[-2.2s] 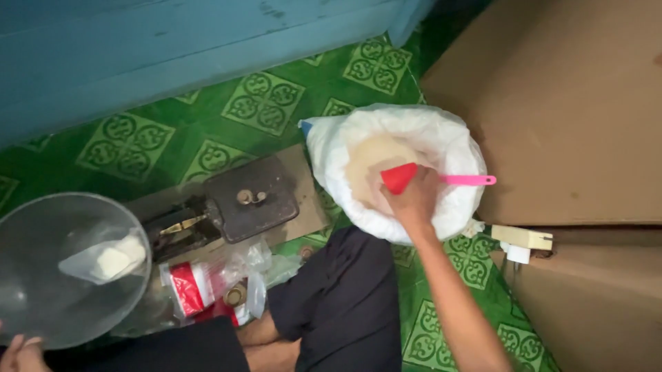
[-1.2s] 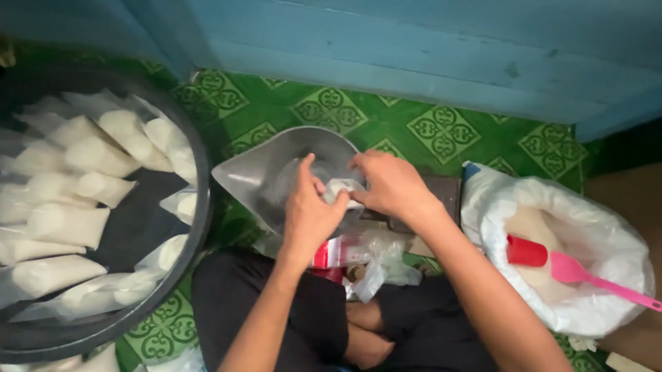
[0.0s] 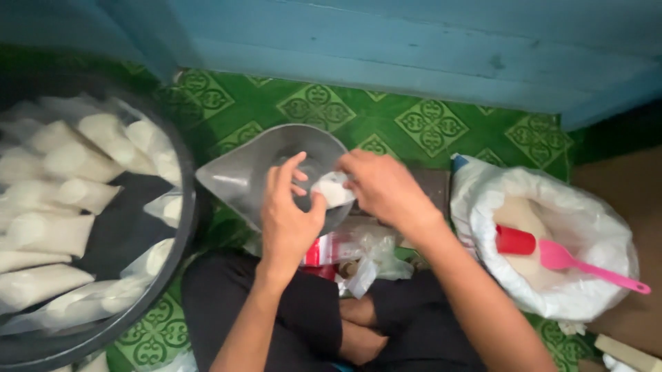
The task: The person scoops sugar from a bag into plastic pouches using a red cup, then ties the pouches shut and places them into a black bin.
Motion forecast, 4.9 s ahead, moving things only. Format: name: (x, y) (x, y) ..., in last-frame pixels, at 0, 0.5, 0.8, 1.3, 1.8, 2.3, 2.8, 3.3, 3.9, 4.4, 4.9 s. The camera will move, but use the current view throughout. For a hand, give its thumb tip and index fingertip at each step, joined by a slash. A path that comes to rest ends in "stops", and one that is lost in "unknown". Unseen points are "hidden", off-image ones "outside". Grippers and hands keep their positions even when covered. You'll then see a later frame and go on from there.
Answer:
red plastic cup: (514, 241) (534, 235) (529, 236) (532, 217) (559, 234) (576, 233) (459, 182) (363, 167) (347, 168) (358, 171) (349, 172)
left hand: (315, 197)/(304, 156) (382, 319)/(387, 302) (378, 341)/(379, 327) (371, 324)/(369, 334) (369, 333)/(365, 330) (378, 337)/(380, 325) (387, 314)/(389, 297) (320, 241)/(288, 186) (320, 235)/(297, 180) (318, 234)/(295, 179) (315, 237)/(296, 179)
right hand: (344, 184)/(344, 171) (519, 222)/(547, 216) (515, 227)/(543, 240) (517, 222)/(537, 222) (571, 237)/(565, 247) (592, 238)/(585, 233) (471, 192)/(476, 171) (354, 191)/(390, 148) (339, 196)/(374, 148) (347, 195)/(387, 154) (337, 198)/(378, 154)

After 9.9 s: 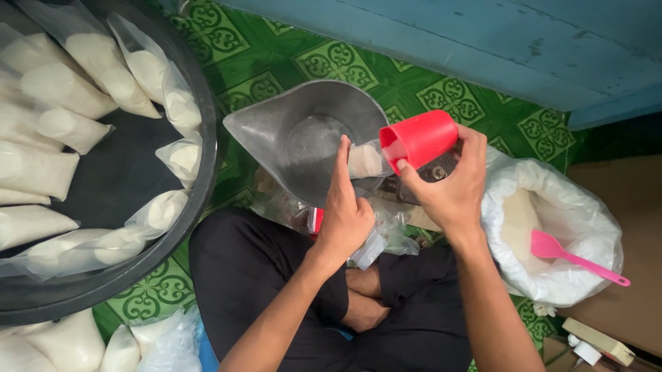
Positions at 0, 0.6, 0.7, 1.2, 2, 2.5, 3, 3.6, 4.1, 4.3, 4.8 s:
red plastic cup: (418, 139) (423, 141) (422, 140) (413, 141) (422, 140) (412, 142) (411, 141) (414, 140) (427, 152) (455, 173) (560, 225)
left hand: (353, 204)/(345, 138) (352, 204)/(343, 137) (353, 204)/(344, 138) (352, 205)/(343, 139) (350, 205)/(341, 137) (339, 202)/(329, 133) (338, 202)/(327, 132) (339, 202)/(328, 133) (341, 210)/(330, 141) (357, 228)/(354, 186) (376, 317)/(395, 294)
right hand: (398, 167)/(449, 128) (405, 165)/(454, 128) (401, 167)/(453, 128) (391, 170)/(447, 125) (402, 167)/(453, 129) (390, 170)/(447, 124) (389, 171)/(447, 122) (391, 169)/(449, 122) (431, 163)/(448, 142) (472, 181)/(474, 162) (571, 232)/(564, 234)

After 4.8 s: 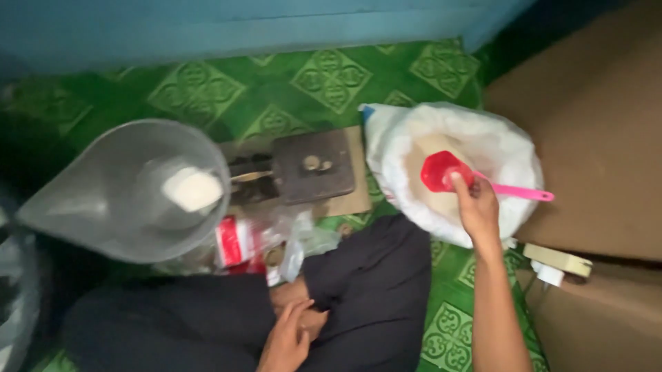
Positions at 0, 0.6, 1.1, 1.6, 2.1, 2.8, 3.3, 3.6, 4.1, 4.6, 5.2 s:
red plastic cup: (446, 172) (452, 159) (471, 165) (468, 153) (291, 166) (167, 178) (158, 178) (159, 177) (156, 179) (152, 180) (151, 181)
left hand: (300, 331)/(313, 300) (303, 313)/(312, 293) (306, 311)/(306, 295) (315, 309)/(313, 288) (325, 315)/(316, 291) (319, 319)/(312, 295) stops
right hand: (454, 176)/(456, 178) (439, 167)/(455, 170) (481, 169)/(479, 172) (475, 162)/(489, 149) (290, 190)/(323, 141) (163, 215)/(193, 155) (158, 216)/(180, 157) (159, 215)/(180, 159) (157, 214)/(178, 159) (152, 215)/(172, 160) (152, 217)/(170, 161)

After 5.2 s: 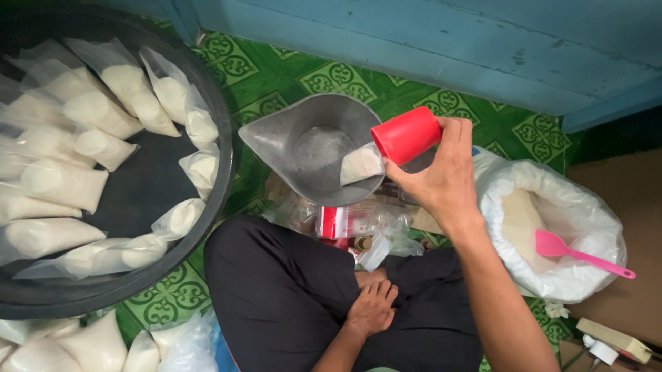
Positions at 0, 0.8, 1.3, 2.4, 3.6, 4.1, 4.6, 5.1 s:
red plastic cup: (407, 135) (407, 136) (408, 135) (411, 137) (412, 139) (421, 143) (433, 147) (466, 167)
right hand: (387, 162)/(434, 125) (387, 162)/(433, 124) (386, 159)/(434, 124) (393, 162)/(439, 128) (396, 157)/(440, 133) (421, 149)/(446, 137) (436, 154)/(455, 143) (471, 174)/(487, 166)

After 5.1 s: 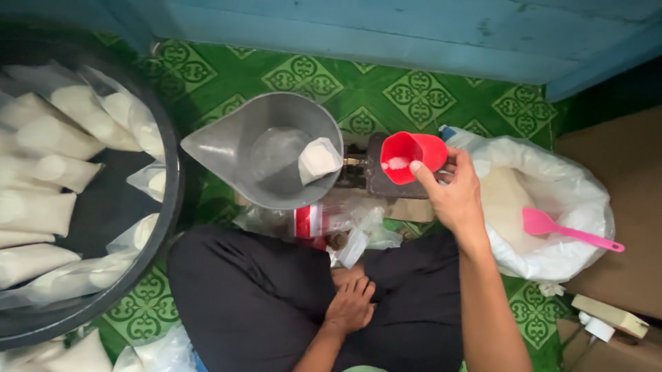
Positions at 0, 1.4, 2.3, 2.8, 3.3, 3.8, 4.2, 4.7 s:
red plastic cup: (413, 157) (420, 162) (360, 137) (342, 136) (337, 134) (359, 135) (441, 158) (482, 163)
right hand: (415, 164)/(436, 153) (420, 171)/(446, 158) (349, 157)/(388, 127) (327, 159)/(370, 127) (320, 160)/(362, 124) (354, 147)/(387, 128) (448, 166)/(466, 153) (481, 172)/(506, 159)

